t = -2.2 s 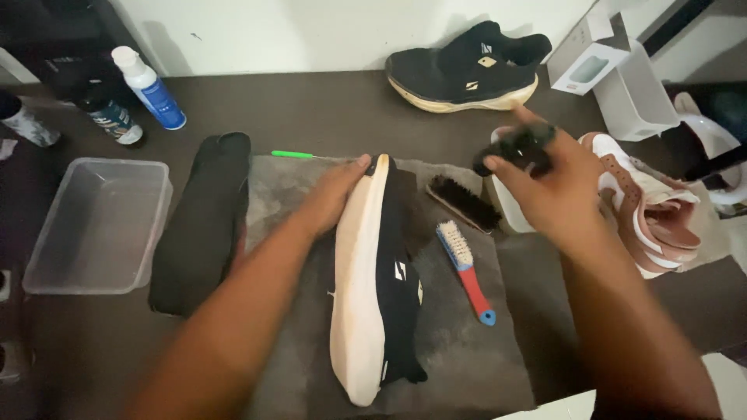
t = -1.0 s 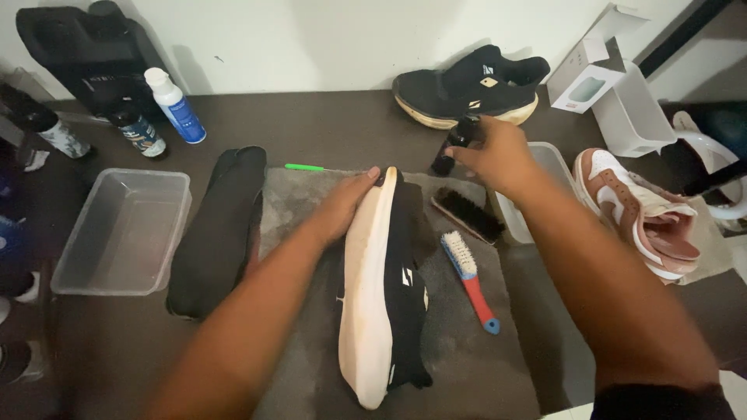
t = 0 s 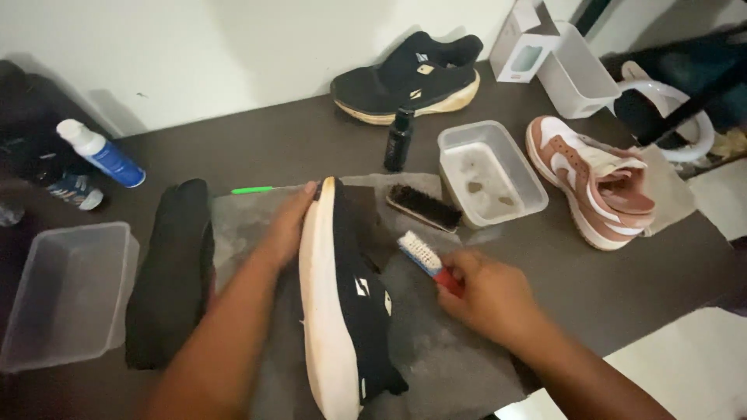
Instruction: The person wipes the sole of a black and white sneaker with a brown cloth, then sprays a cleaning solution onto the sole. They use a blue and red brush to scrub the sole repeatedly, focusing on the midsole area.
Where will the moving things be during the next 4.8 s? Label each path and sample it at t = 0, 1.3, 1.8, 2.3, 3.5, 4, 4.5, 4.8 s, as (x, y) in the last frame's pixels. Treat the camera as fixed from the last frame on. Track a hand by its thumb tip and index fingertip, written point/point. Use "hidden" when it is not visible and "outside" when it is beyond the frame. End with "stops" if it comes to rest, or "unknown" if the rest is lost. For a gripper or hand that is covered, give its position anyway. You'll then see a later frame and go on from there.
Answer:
blue and red scrub brush: (440, 272) (491, 178) (487, 179) (485, 180) (484, 182) (484, 182) (491, 162) (508, 154)
left hand: (309, 191)/(320, 184) (317, 178)/(329, 207) (314, 183)/(329, 211) (314, 183)/(329, 210) (318, 181)/(335, 209) (321, 180)/(335, 206) (320, 181)/(334, 211) (315, 184)/(332, 205)
right hand: (442, 290)/(449, 268) (497, 183)/(486, 169) (490, 184)/(484, 174) (487, 185)/(485, 179) (485, 187)/(482, 179) (484, 188)/(482, 178) (500, 176)/(495, 159) (507, 164)/(511, 138)

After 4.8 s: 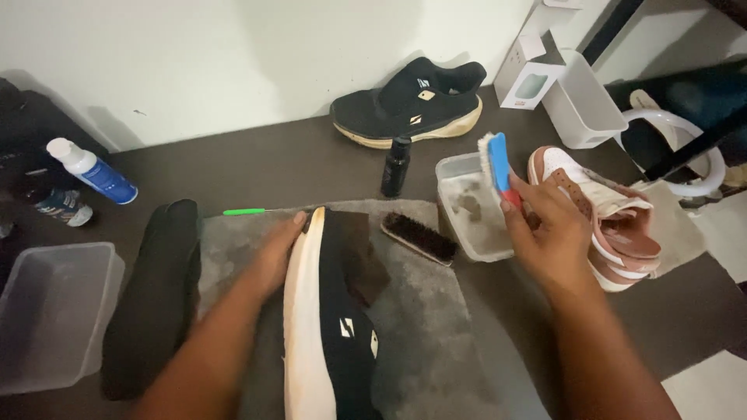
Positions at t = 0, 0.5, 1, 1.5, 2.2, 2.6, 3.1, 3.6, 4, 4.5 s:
right hand: (506, 202)/(510, 175) (511, 207)/(522, 171) (516, 205)/(530, 166) stops

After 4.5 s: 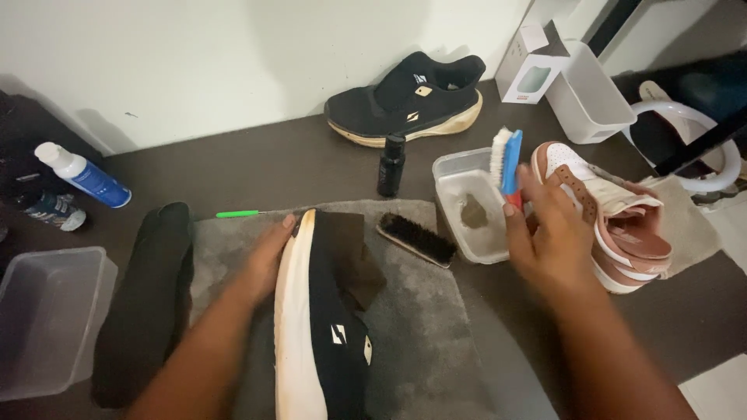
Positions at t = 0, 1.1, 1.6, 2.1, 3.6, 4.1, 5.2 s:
left hand: (295, 211)/(316, 240) (298, 211)/(313, 238) (293, 214)/(313, 236) (286, 213)/(301, 236) (293, 213)/(311, 235) (293, 213)/(310, 233) (289, 211)/(302, 238)
right hand: (509, 208)/(529, 160) (511, 208)/(528, 166) (514, 204)/(530, 157) (516, 204)/(536, 160) (516, 201)/(530, 159) (513, 202)/(517, 178) (519, 202)/(523, 168)

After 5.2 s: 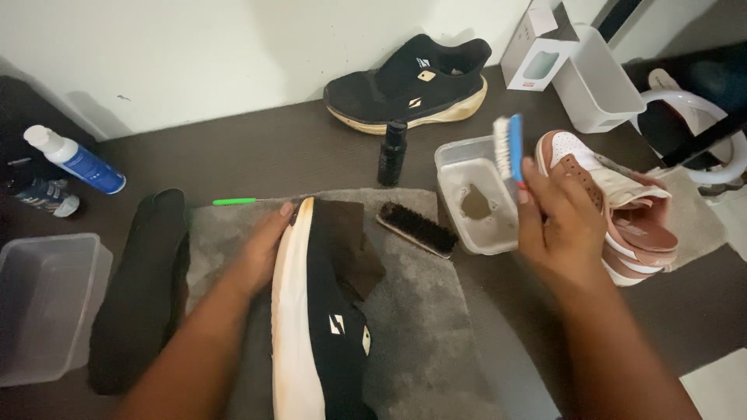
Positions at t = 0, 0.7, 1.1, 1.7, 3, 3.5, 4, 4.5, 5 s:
black sneaker with white sole: (319, 323) (318, 323) (319, 324) (320, 324) (297, 380) (294, 382) (288, 384) stops
blue and red scrub brush: (519, 181) (517, 181) (525, 180) (525, 180) (447, 243) (385, 241) (354, 283) (393, 234) (339, 296)
left hand: (287, 199)/(301, 228) (295, 199)/(312, 228) (292, 200)/(305, 230) (289, 200)/(305, 225) (350, 247)/(350, 278) (352, 252)/(347, 284) stops
right hand: (524, 192)/(530, 157) (524, 189)/(528, 161) (521, 191)/(541, 156) (523, 192)/(547, 152) (450, 229)/(444, 226) (360, 214)/(394, 226) (329, 245)/(375, 260) (368, 211)/(403, 232) (322, 251)/(365, 268)

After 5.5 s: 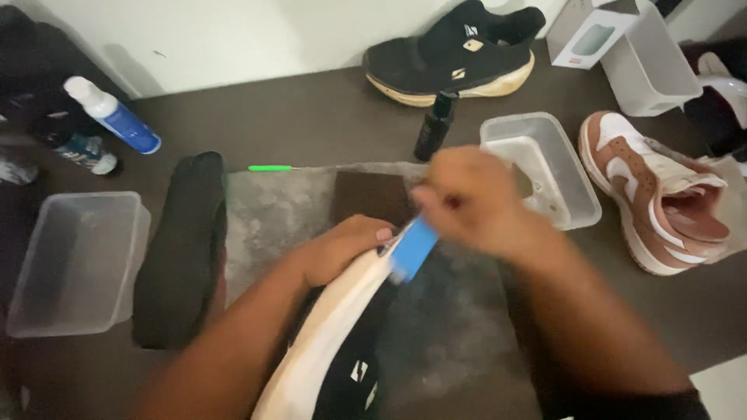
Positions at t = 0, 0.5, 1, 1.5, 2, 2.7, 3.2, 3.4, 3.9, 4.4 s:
blue and red scrub brush: (431, 222) (427, 221) (384, 284) (442, 211) (408, 242) (426, 230) (383, 277) (432, 224) (381, 282) (451, 209)
right hand: (409, 191)/(446, 216) (410, 190)/(445, 212) (370, 238)/(411, 255) (419, 191)/(442, 207) (398, 209)/(424, 231) (413, 203)/(439, 224) (374, 236)/(410, 253) (415, 197)/(445, 221) (371, 245)/(403, 257) (432, 185)/(460, 206)

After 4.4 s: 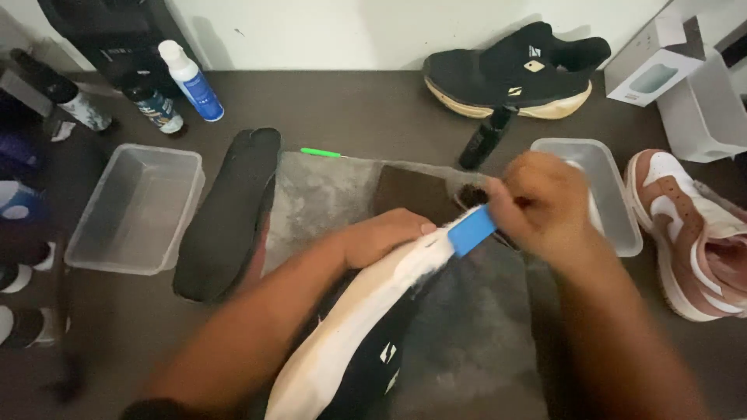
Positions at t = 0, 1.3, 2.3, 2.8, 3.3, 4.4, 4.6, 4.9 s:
blue and red scrub brush: (494, 215) (372, 332) (390, 304) (373, 335) (463, 237) (460, 241) (439, 255) (482, 219)
right hand: (479, 188)/(504, 214) (406, 276)/(422, 301) (387, 282)/(404, 297) (393, 304)/(393, 307) (447, 209)/(473, 230) (445, 209)/(472, 235) (437, 212)/(467, 244) (469, 190)/(500, 217)

